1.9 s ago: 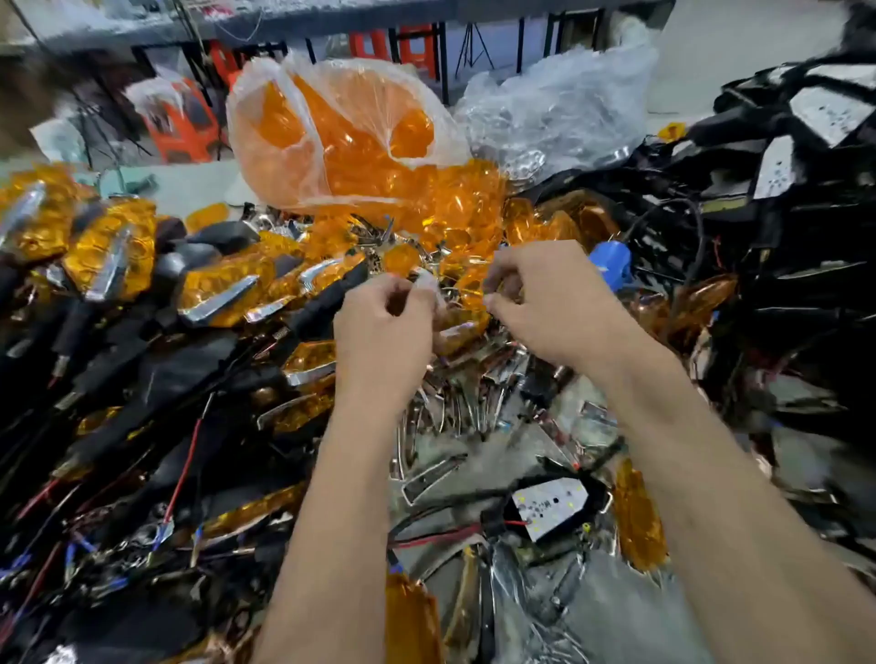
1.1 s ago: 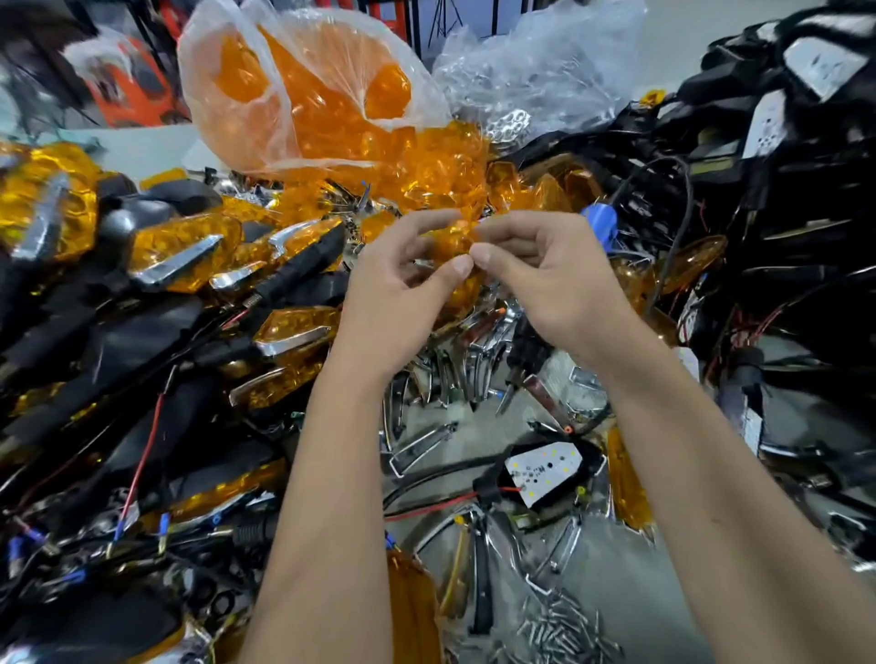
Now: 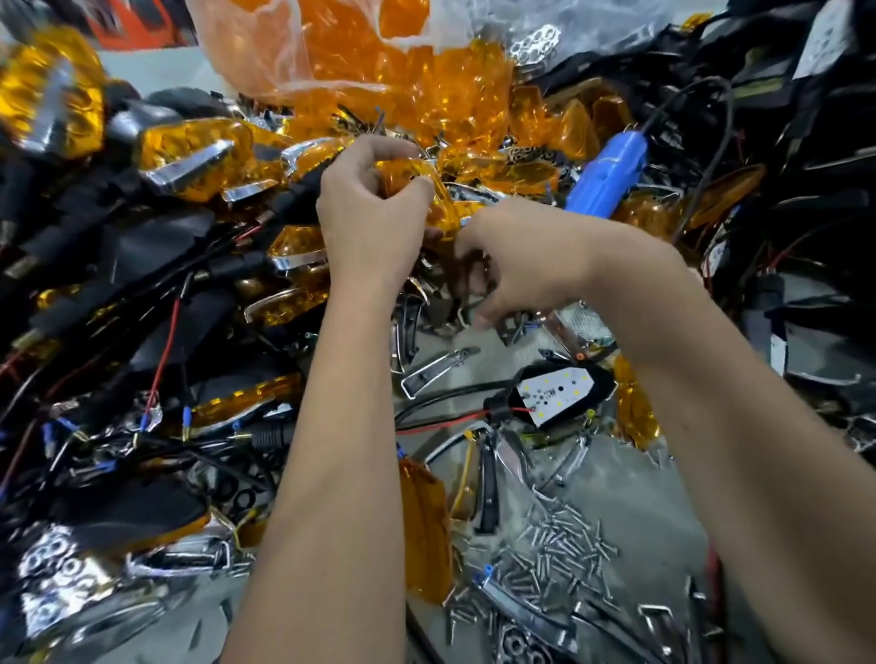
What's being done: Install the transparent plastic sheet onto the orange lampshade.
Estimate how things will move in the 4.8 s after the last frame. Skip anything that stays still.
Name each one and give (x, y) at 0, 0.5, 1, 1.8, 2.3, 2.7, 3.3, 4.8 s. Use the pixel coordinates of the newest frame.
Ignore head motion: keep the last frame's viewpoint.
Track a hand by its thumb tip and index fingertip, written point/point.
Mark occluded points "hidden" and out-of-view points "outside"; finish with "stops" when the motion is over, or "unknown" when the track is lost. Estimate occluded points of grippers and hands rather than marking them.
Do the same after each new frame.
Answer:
orange translucent lampshade: (422, 192) (448, 207) (454, 207) (449, 233) (453, 216) (448, 193) (447, 195) (449, 203)
shiny narrow plastic trim strip: hidden (491, 180) (513, 170) (540, 199) (486, 225) (479, 211) (470, 171) (463, 179)
left hand: (422, 186)/(414, 157) (442, 189)/(419, 180) (445, 204)/(436, 168) (453, 225)/(430, 227) (433, 223)/(443, 195) (445, 215)/(429, 205) (451, 215)/(438, 197) (448, 207)/(430, 210)
right hand: (470, 328)/(473, 286) (491, 189)/(495, 169) (517, 181)/(497, 142) (521, 152)/(528, 142) (496, 194)/(482, 175) (495, 192)/(481, 172) (504, 160)/(495, 184) (494, 171)/(495, 192)

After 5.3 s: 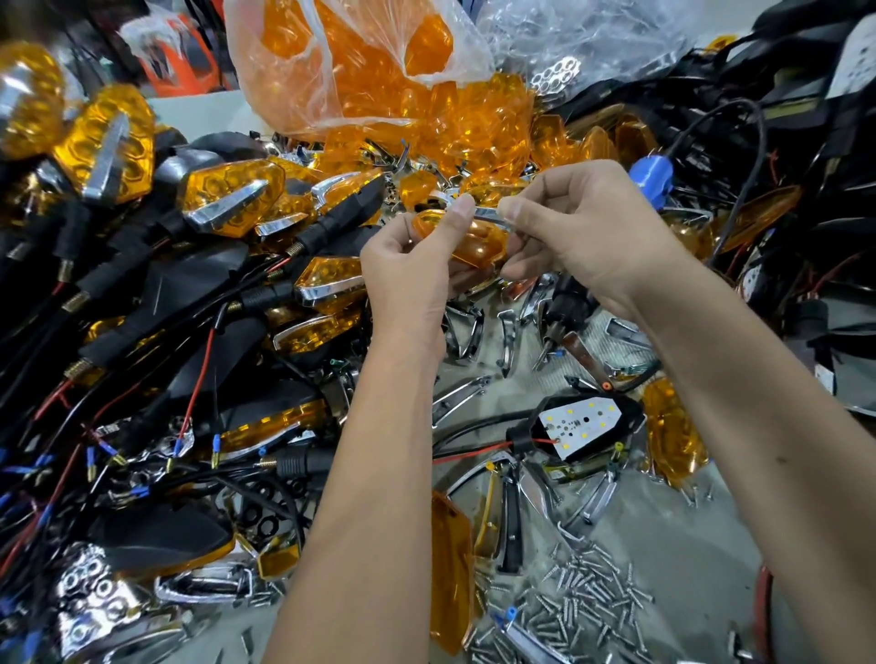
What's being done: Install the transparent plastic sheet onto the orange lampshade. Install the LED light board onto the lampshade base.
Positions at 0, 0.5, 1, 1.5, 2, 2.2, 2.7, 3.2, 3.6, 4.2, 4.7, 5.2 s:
orange translucent lampshade: (468, 238) (472, 232) (470, 242) (471, 233) (468, 231) (468, 228) (523, 304) (515, 338) (529, 357) (537, 299) (539, 311) (539, 311)
left hand: (470, 202)/(452, 231) (422, 190)/(458, 223) (466, 191)/(461, 234) (466, 196)/(452, 226) (481, 206)/(455, 220) (480, 200)/(454, 218) (420, 156)/(436, 168) (480, 215)/(479, 232) (540, 360)/(533, 312) (542, 297)/(531, 265) (627, 274)/(650, 253) (816, 394)/(776, 345)
right hand: (500, 204)/(509, 226) (506, 201)/(514, 225) (500, 206)/(513, 226) (495, 207)/(518, 222) (493, 213)/(505, 246) (490, 207)/(509, 241) (521, 277)/(542, 267) (561, 206)/(553, 192) (539, 285)/(552, 291) (681, 186)/(687, 203) (850, 250)/(844, 255) (812, 358)/(788, 324)

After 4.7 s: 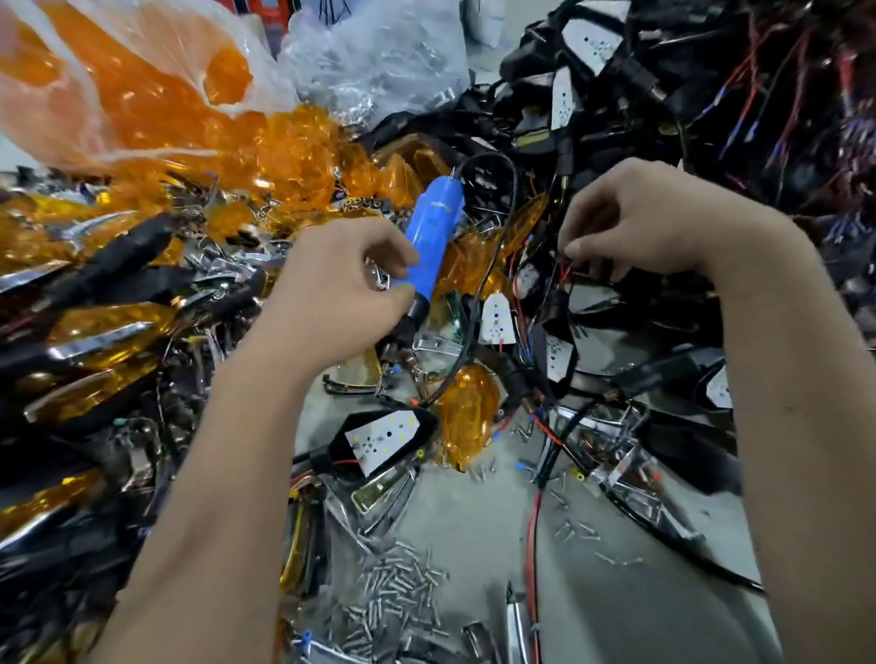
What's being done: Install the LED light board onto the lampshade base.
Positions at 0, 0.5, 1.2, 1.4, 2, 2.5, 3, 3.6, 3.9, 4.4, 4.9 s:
black lamp base with white LED board and cable: (554, 356) (550, 344) (340, 182) (242, 170) (265, 275) (292, 271) (289, 270) (283, 270) (281, 272) (294, 261) (282, 272)
left hand: (405, 287)/(417, 267) (558, 366)/(526, 331) (324, 181)/(321, 177) (243, 168)/(271, 189) (261, 268)/(282, 281) (297, 278)/(311, 291) (299, 279)/(311, 300) (296, 282)/(307, 304) (296, 287)/(306, 304) (280, 305)/(291, 288) (282, 328)/(277, 289)
right hand: (571, 248)/(564, 253) (560, 337)/(537, 313) (390, 216)/(411, 203) (260, 220)/(305, 197) (255, 230)/(259, 235) (294, 230)/(304, 251) (286, 226)/(303, 245) (275, 228)/(291, 241) (276, 233)/(286, 241) (294, 222)/(295, 231) (279, 232)/(285, 237)

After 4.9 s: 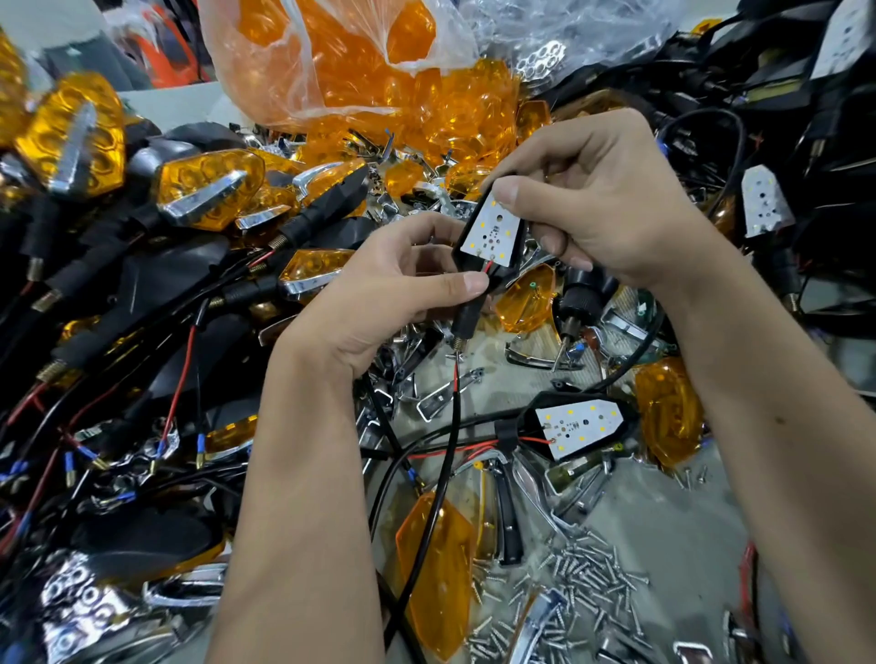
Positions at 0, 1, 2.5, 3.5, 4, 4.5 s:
black lamp base with white LED board and cable: (491, 230) (500, 275) (451, 249) (452, 241) (452, 245) (459, 260)
chrome multi-hole LED reflector plate: hidden hidden (656, 125) (510, 206) (509, 185) (457, 210)
left hand: (486, 288)/(480, 248) (499, 251)/(532, 254) (449, 238)/(470, 224) (446, 225)/(473, 213) (447, 234)/(466, 223) (462, 217)/(475, 202)
right hand: (501, 186)/(499, 193) (496, 228)/(518, 206) (588, 96)/(613, 111) (465, 191)/(494, 177) (523, 111)/(463, 159) (460, 200)/(449, 157)

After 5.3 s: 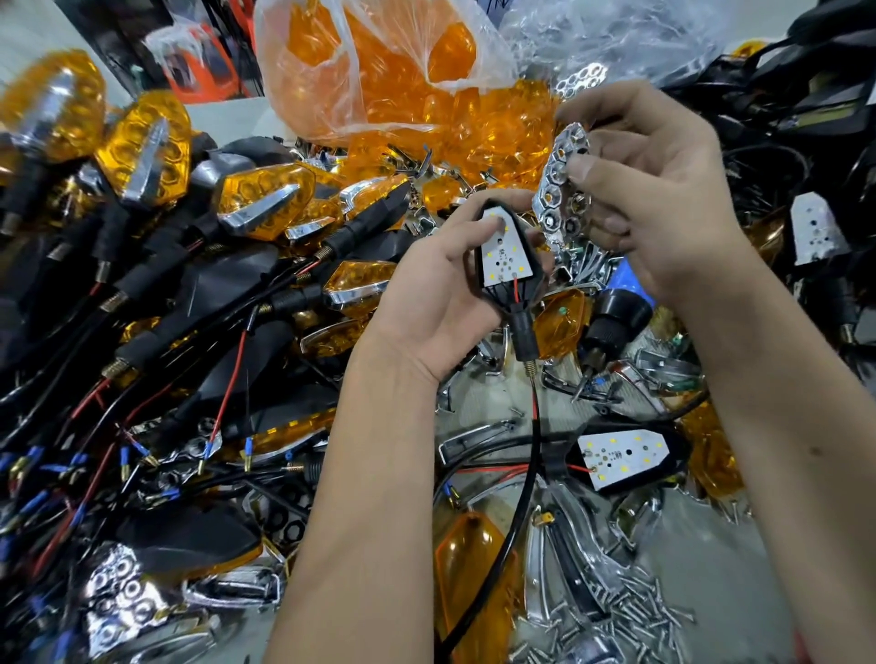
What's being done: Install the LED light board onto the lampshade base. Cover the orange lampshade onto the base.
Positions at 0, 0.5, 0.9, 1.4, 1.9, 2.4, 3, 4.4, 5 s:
orange translucent lampshade: (561, 323) (561, 323) (561, 323) (561, 323) (561, 323) (561, 323) (561, 323) (555, 225) (532, 205)
black lamp base with white LED board and cable: (505, 253) (504, 250) (493, 269) (490, 274) (488, 267) (481, 243) (487, 234) (464, 241) (474, 248)
chrome multi-hole LED reflector plate: (563, 189) (553, 188) (493, 242) (488, 255) (483, 252) (475, 226) (482, 218) (461, 234) (471, 239)
left hand: (507, 231)/(533, 215) (501, 228)/(527, 210) (484, 231)/(496, 200) (477, 233)/(509, 224) (458, 212)/(504, 206) (461, 200)/(473, 189) (494, 216)/(486, 188) (471, 218)/(479, 202) (475, 221)/(492, 198)
right hand: (566, 161)/(555, 124) (555, 167)/(548, 131) (492, 226)/(479, 197) (478, 254)/(463, 207) (475, 256)/(476, 184) (473, 250)/(489, 215) (486, 246)/(508, 247) (547, 218)/(592, 237) (510, 162)/(541, 157)

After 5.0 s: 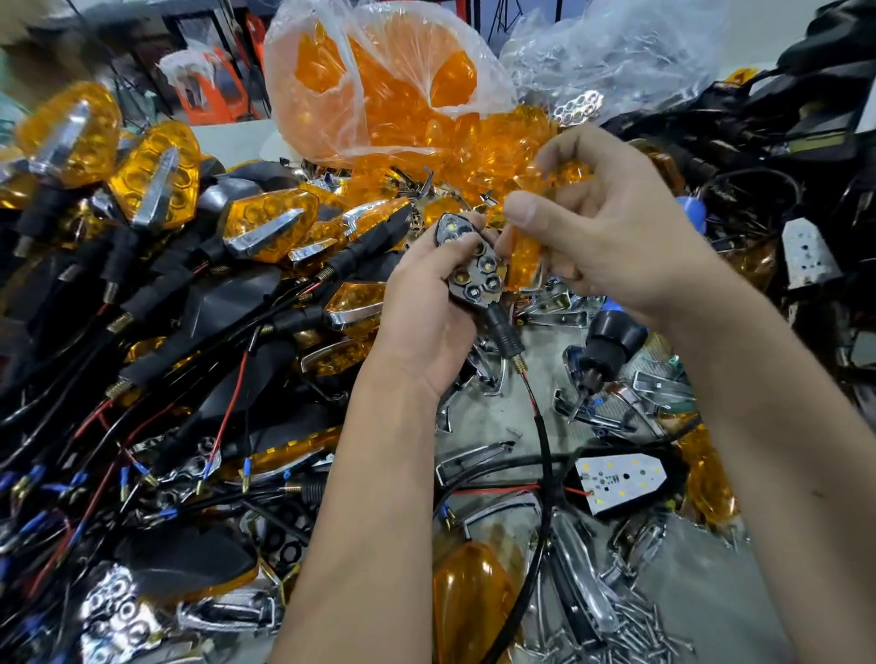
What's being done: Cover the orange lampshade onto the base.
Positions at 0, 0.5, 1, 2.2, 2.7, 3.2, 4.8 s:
orange translucent lampshade: (527, 233) (488, 261) (487, 267) (610, 253) (598, 258) (513, 192) (442, 277)
black lamp base with white LED board and cable: (472, 270) (486, 290) (486, 289) (584, 248) (578, 250) (530, 228) (476, 302)
chrome multi-hole LED reflector plate: (469, 261) (484, 283) (489, 276) hidden hidden hidden hidden
left hand: (473, 244)/(490, 222) (473, 249)/(510, 238) (463, 220)/(521, 227) (583, 277)/(569, 238) (584, 283)/(571, 255) (481, 212)/(482, 199) (352, 220)/(424, 252)
right hand: (506, 191)/(537, 184) (451, 224)/(477, 222) (454, 219)/(489, 229) unknown

